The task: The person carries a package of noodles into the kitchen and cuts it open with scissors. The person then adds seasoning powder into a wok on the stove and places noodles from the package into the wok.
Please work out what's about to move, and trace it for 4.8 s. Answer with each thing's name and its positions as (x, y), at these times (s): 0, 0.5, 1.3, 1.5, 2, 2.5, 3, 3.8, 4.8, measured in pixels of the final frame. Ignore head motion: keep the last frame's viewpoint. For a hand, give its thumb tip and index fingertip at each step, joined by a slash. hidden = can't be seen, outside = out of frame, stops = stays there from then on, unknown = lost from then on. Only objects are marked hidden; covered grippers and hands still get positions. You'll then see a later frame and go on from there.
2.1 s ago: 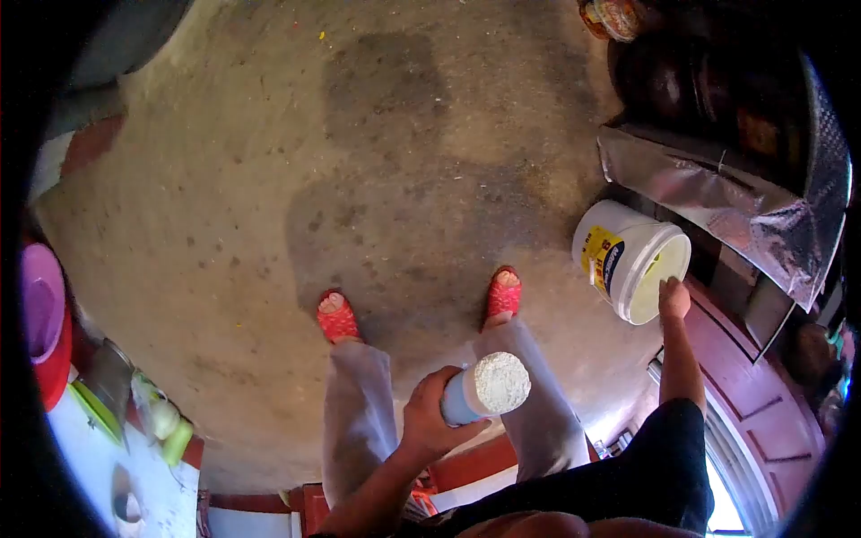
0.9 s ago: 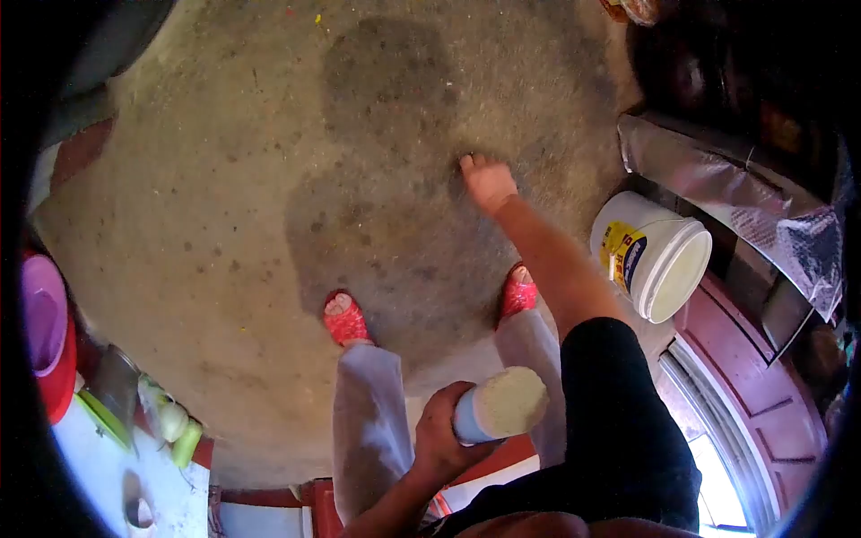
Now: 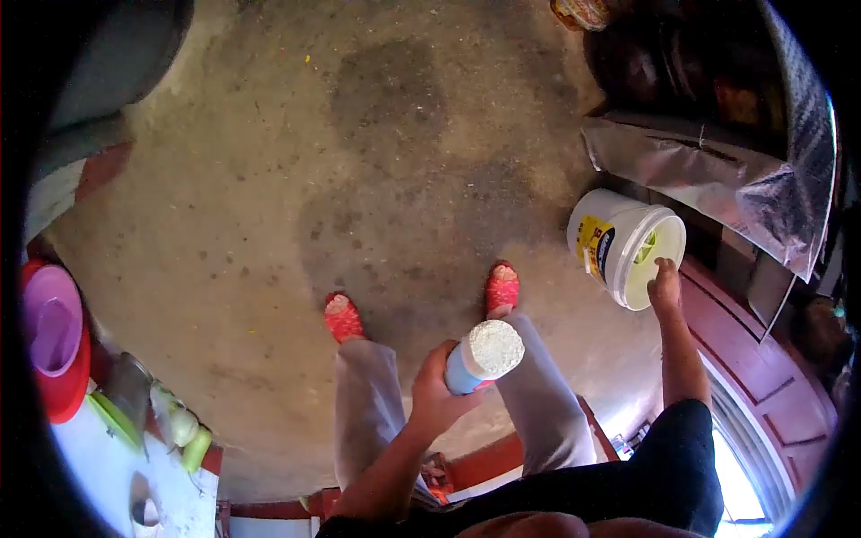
blue and white noodle package: (483, 356) (471, 376) (472, 371) (479, 362) (479, 355) (460, 358) (462, 360) (468, 361) (472, 394)
left hand: (486, 389)/(455, 346) (475, 402)/(447, 358) (479, 400)/(448, 357) (484, 394)/(453, 350) (485, 386)/(455, 344) (470, 383)/(436, 345) (470, 384)/(439, 347) (476, 387)/(443, 349) (486, 429)/(463, 377)
right hand: (653, 270)/(655, 261) (472, 191)/(474, 186) (491, 199)/(491, 192) (542, 225)/(544, 220) (651, 258)/(651, 252) (474, 192)/(477, 188) (477, 189)/(479, 187) (477, 189)/(479, 188) (675, 285)/(676, 288)

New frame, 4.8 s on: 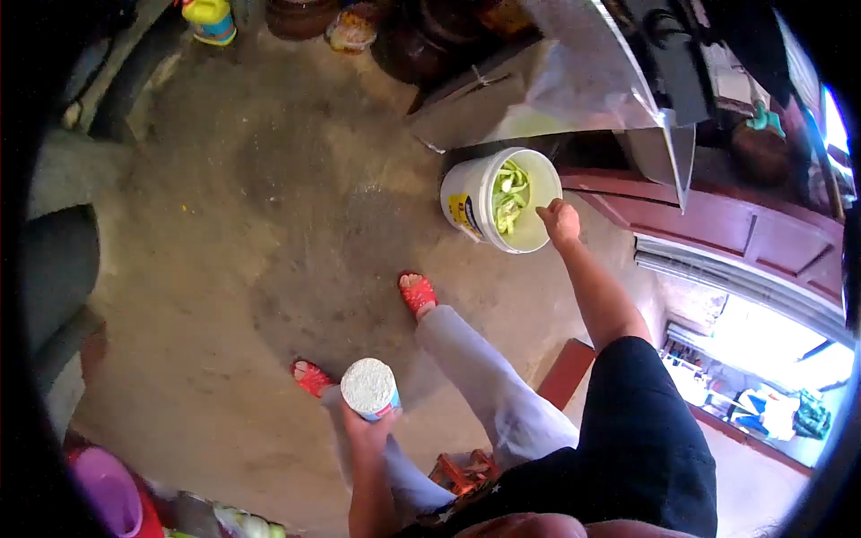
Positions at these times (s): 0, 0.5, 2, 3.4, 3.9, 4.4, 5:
blue and white noodle package: (370, 390) outside (782, 355) hidden hidden hidden hidden
left hand: (394, 412)/(359, 381) outside/(453, 528) (781, 388)/(775, 346) unknown
right hand: (544, 211)/(549, 213) (715, 224)/(708, 231) (709, 113)/(705, 110) (749, 194)/(744, 196) (643, 27)/(636, 31) unknown

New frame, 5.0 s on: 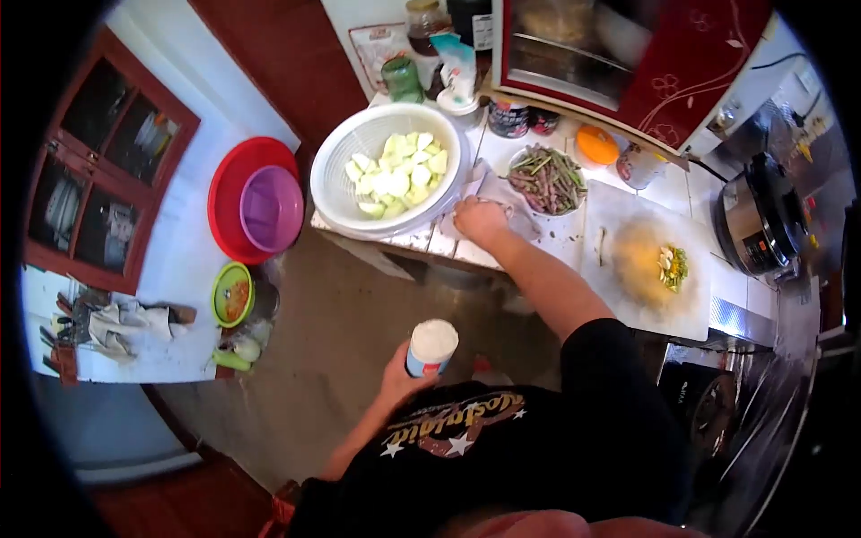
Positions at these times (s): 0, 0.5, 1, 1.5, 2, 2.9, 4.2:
blue and white noodle package: (430, 350) (404, 323) (380, 356) (372, 348) (384, 357) outside outside
pale dishcloth: (495, 204) (486, 223) (496, 222) (494, 207) (494, 213) (500, 250) (500, 250)
left hand: (438, 376)/(417, 339) (399, 339)/(410, 302) (366, 368)/(395, 343) (360, 361)/(375, 342) (365, 377)/(388, 356) outside outside
right hand: (460, 219)/(462, 212) (494, 278)/(503, 254) (459, 250)/(480, 223) (460, 205)/(466, 201) (462, 209)/(467, 205) outside outside

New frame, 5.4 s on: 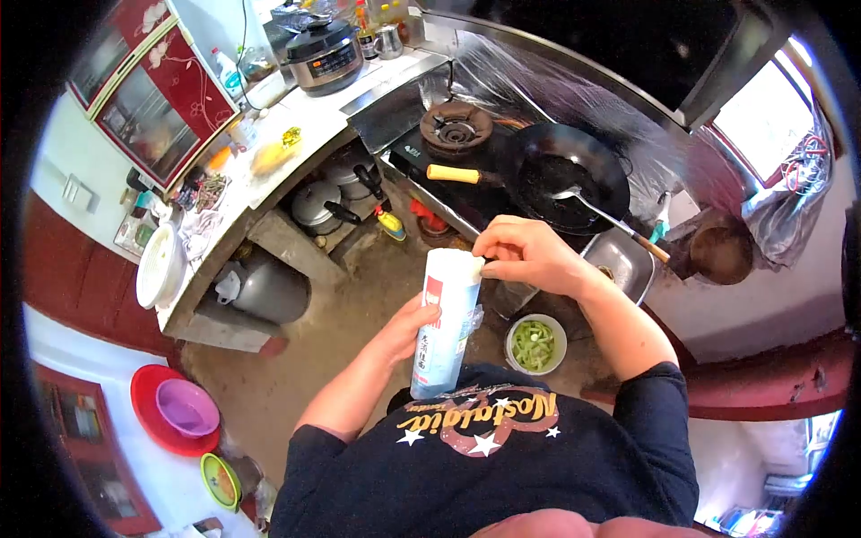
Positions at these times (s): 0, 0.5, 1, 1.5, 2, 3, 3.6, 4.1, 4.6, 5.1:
blue and white noodle package: (444, 323) (443, 330) (436, 336) (378, 344) (264, 284) (203, 233) (202, 233) (197, 227) stops
seasoning container with orange lid: (218, 159) (218, 159) (218, 159) (218, 159) (218, 159) (218, 159) (218, 161) (218, 162) (235, 161) (241, 158)
left hand: (437, 306)/(456, 285) (438, 297)/(473, 305) (440, 297)/(471, 315) (366, 321)/(395, 320) (245, 266)/(246, 261) (187, 211)/(189, 218) (190, 213)/(188, 224) (195, 219)/(180, 222) stops
right hand: (489, 273)/(486, 255) (471, 281)/(480, 268) (472, 280)/(481, 277) (398, 272)/(405, 273) (413, 287)/(416, 290) (250, 188)/(254, 190) (215, 171)/(214, 152) (218, 169)/(210, 154) (234, 168)/(221, 155) (218, 193)/(225, 197)

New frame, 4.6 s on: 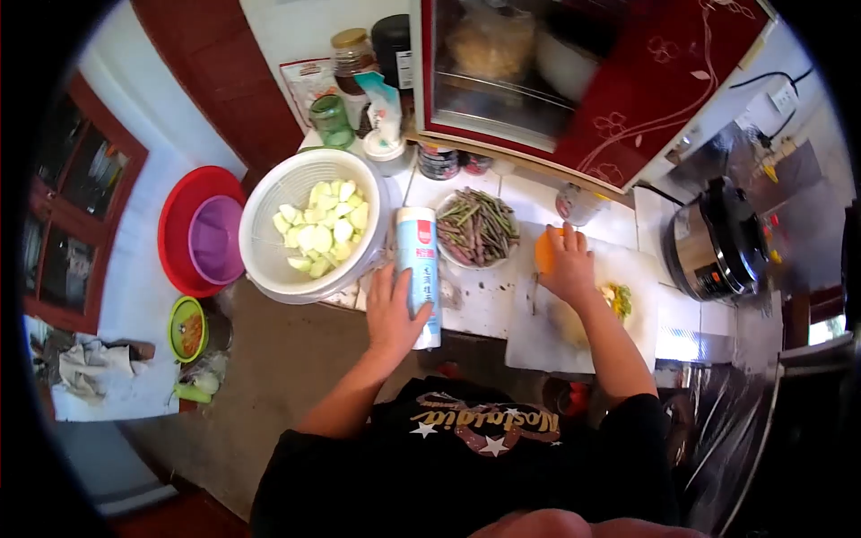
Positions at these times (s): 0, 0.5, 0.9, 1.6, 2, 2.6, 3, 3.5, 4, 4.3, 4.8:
bowl of green and purple beans: (476, 227) (476, 227) (476, 225) (475, 231) (353, 226) (328, 223) (291, 227) (288, 234) (291, 233) (296, 235) (298, 236)
left hand: (424, 306)/(406, 272) (430, 314)/(420, 285) (418, 333)/(404, 305) (310, 300)/(301, 284) (244, 222)/(243, 209) (298, 210)/(296, 202) (267, 177)/(277, 181) (287, 193)/(286, 199) (291, 197)/(292, 202) (292, 199)/(297, 195) (297, 245)/(309, 216)
right hand: (546, 276)/(553, 226) (496, 281)/(494, 281) (494, 254)/(493, 249) (504, 269)/(502, 256) (401, 254)/(399, 240) (368, 245)/(366, 232) (331, 232)/(333, 229) (323, 242)/(325, 239) (323, 242)/(328, 245) (349, 224)/(356, 209) (537, 265)/(570, 230)

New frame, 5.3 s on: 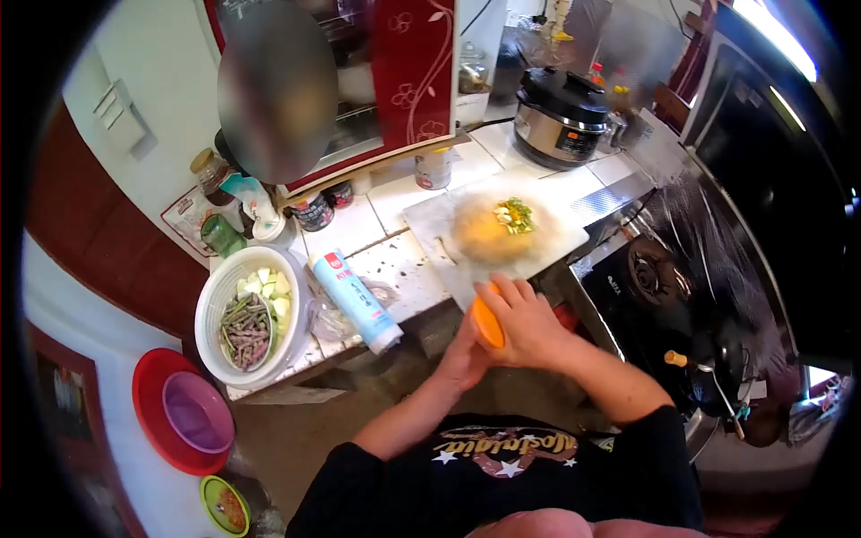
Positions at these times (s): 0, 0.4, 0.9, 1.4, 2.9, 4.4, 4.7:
seasoning container with orange lid: (487, 324) (606, 378) (639, 383) (682, 373) (712, 371) (715, 372) (704, 364)
small seasoning spoon: hidden (612, 387) (660, 384) (699, 378) (743, 377) hidden hidden
left hand: (473, 319)/(490, 300) (578, 360)/(613, 363) (631, 357)/(650, 368) (686, 346)/(693, 354) (719, 351)/(718, 359) (723, 355)/(720, 356) (713, 348)/(713, 345)
right hand: (493, 340)/(485, 281) (648, 378)/(644, 337) (684, 382)/(686, 375) (702, 387)/(706, 385) (747, 388)/(747, 390) (735, 380)/(739, 373) (734, 350)/(732, 342)

